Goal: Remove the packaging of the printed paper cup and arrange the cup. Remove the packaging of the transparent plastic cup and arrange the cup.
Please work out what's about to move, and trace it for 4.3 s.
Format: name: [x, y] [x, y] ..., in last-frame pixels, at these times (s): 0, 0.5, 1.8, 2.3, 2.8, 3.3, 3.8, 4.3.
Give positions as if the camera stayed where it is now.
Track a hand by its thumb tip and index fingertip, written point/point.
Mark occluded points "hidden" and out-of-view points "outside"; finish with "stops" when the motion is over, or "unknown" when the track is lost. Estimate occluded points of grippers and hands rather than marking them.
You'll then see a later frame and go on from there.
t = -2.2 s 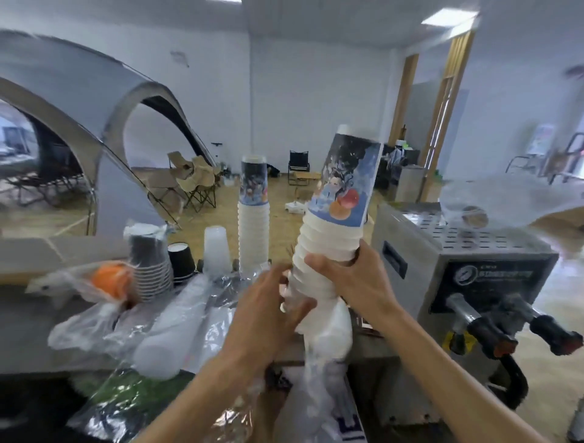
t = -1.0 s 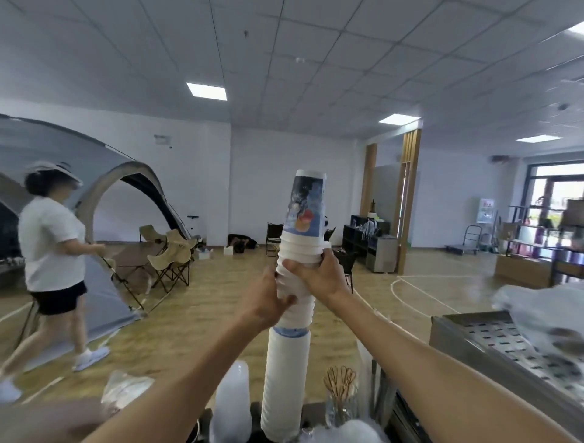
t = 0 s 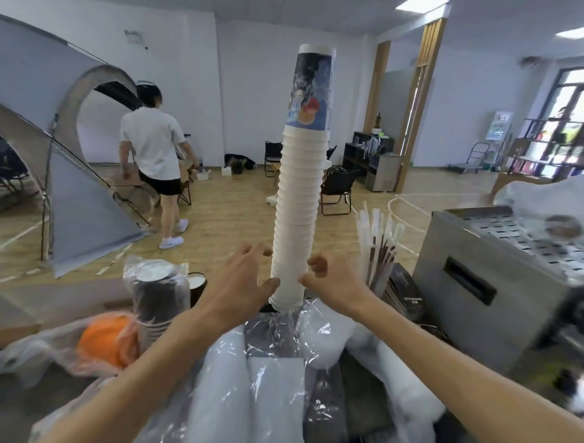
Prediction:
tall stack of translucent plastic cups: [222, 388] [222, 388] outside outside outside [24, 394] [47, 349] [139, 304]
clear plastic bag with white label: [274, 388] [274, 388] [308, 415] [154, 405] [51, 400] outside outside outside
left hand: [280, 276]/[273, 248] [190, 418]/[175, 380] outside outside outside outside outside [57, 406]/[58, 358]
right hand: [297, 276]/[308, 261] [302, 414]/[291, 413] outside outside outside outside outside outside/[105, 342]

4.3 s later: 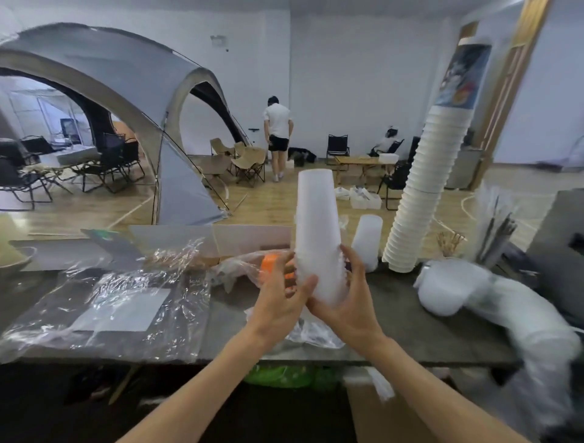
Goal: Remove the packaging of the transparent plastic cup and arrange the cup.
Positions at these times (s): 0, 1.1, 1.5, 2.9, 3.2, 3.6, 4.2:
tall stack of translucent plastic cups: [319, 237] [382, 155] [381, 171] [400, 169] [385, 174] [373, 202] [375, 220]
left hand: [316, 276]/[305, 253] [379, 191]/[373, 171] [379, 203]/[368, 184] [381, 242]/[366, 223] [384, 229]/[365, 224] [374, 251]/[364, 226] [373, 265]/[367, 242]
right hand: [299, 296]/[339, 244] [363, 197]/[398, 168] [366, 205]/[396, 182] [381, 214]/[415, 184] [370, 213]/[402, 183] [357, 239]/[384, 215] [372, 262]/[386, 236]

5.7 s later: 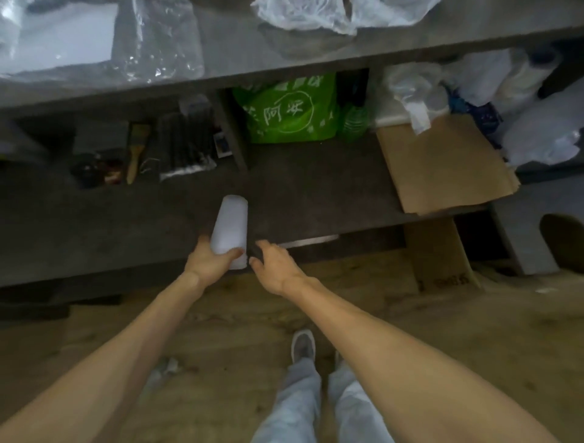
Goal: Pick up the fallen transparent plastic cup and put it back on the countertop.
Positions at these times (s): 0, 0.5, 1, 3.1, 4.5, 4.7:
translucent plastic cup: [231, 231] [256, 344] [116, 420] [510, 409] [450, 325] [460, 333]
translucent plastic cup: hidden hidden hidden hidden [431, 261] [436, 285]
left hand: [241, 248]/[214, 237] [273, 384]/[245, 355] outside/[112, 435] [488, 429]/[490, 404] [429, 273]/[432, 251] [435, 295]/[437, 278]
right hand: [251, 256]/[259, 240] [244, 355]/[264, 333] outside/[142, 402] [504, 398]/[486, 405] [443, 321]/[445, 326] [457, 330]/[451, 332]

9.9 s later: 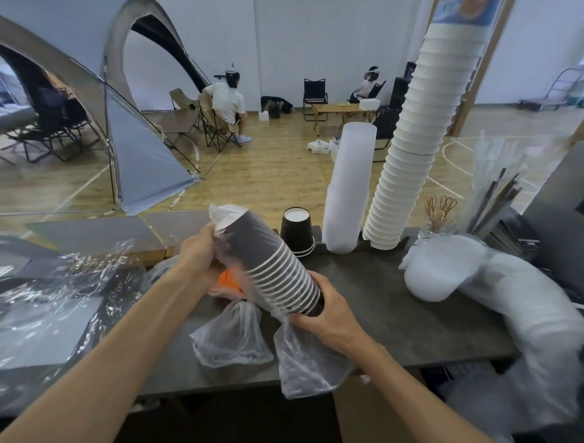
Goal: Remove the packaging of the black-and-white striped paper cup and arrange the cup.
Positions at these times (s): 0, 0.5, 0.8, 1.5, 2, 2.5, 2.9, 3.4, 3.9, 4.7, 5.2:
stack of black cups with white rims: [269, 263] [294, 261] [301, 262] [321, 274] [296, 272] [298, 273] [314, 264] [315, 261] [239, 230] [286, 164] [296, 186]
thin clear plastic sleeve: [287, 306] [309, 294] [304, 270] [321, 245] [291, 267] [291, 266] [309, 231] [236, 223] [152, 262] [77, 275] [77, 275]
left hand: [216, 221]/[228, 229] [271, 215]/[262, 229] [305, 179]/[308, 191] [319, 131]/[321, 137] [308, 243]/[272, 210] [287, 202]/[283, 210] [286, 142]/[299, 158] [170, 178]/[161, 175] [77, 281]/[76, 246] [279, 190]/[267, 162] [288, 208]/[281, 186]
right hand: [287, 317]/[304, 271] [284, 304]/[314, 251] [286, 305]/[311, 255] [302, 316]/[320, 277] [304, 319]/[321, 282] [340, 276]/[316, 274] [343, 269]/[314, 264] [348, 269]/[326, 267] [263, 246]/[236, 236] [317, 186]/[301, 181] [313, 183]/[298, 190]

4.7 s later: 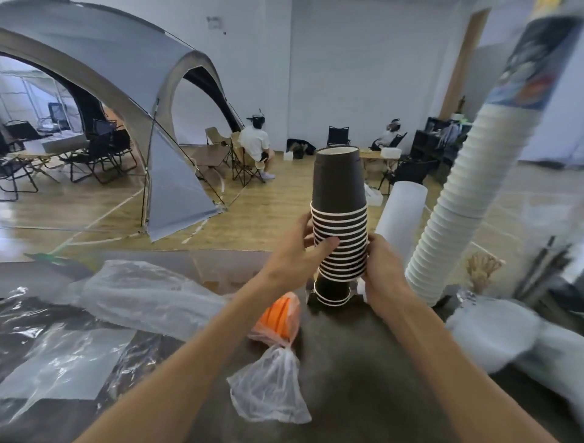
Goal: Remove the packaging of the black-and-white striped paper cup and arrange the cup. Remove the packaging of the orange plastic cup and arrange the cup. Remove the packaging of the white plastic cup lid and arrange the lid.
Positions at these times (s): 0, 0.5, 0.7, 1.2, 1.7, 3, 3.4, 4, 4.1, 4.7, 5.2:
stack of black cups with white rims: [339, 216] [343, 236] [337, 256] stops
stack of orange plastic lids: [277, 316] [277, 316] [277, 316] [277, 316] [276, 307] [345, 300] [318, 322] [295, 307] stops
knotted clear plastic bag: [271, 361] [271, 361] [271, 361] [271, 361] [261, 349] [280, 353] [262, 348] [222, 315] stops
white lids in plastic sleeve: [516, 336] [516, 336] [516, 336] [516, 336] [516, 336] [516, 336] [516, 336] [516, 336] [516, 336] [562, 349] [576, 327]
left hand: [334, 242]/[322, 213] [335, 258]/[327, 234] [325, 275]/[322, 252] [260, 305]/[272, 295] [257, 315]/[260, 294] [233, 368]/[240, 345] [320, 412]/[322, 403] [248, 371]/[261, 344] [268, 372]/[285, 351] [467, 362]/[457, 319] [479, 366]/[459, 321]
right hand: [369, 240]/[353, 234] [361, 235]/[345, 241] [360, 247]/[340, 253] [305, 297]/[306, 295] [269, 326]/[288, 303] [338, 309]/[359, 297] [310, 324]/[329, 329] [308, 288]/[319, 309] [327, 301]/[338, 317] [534, 335]/[547, 334] [512, 335]/[502, 315]

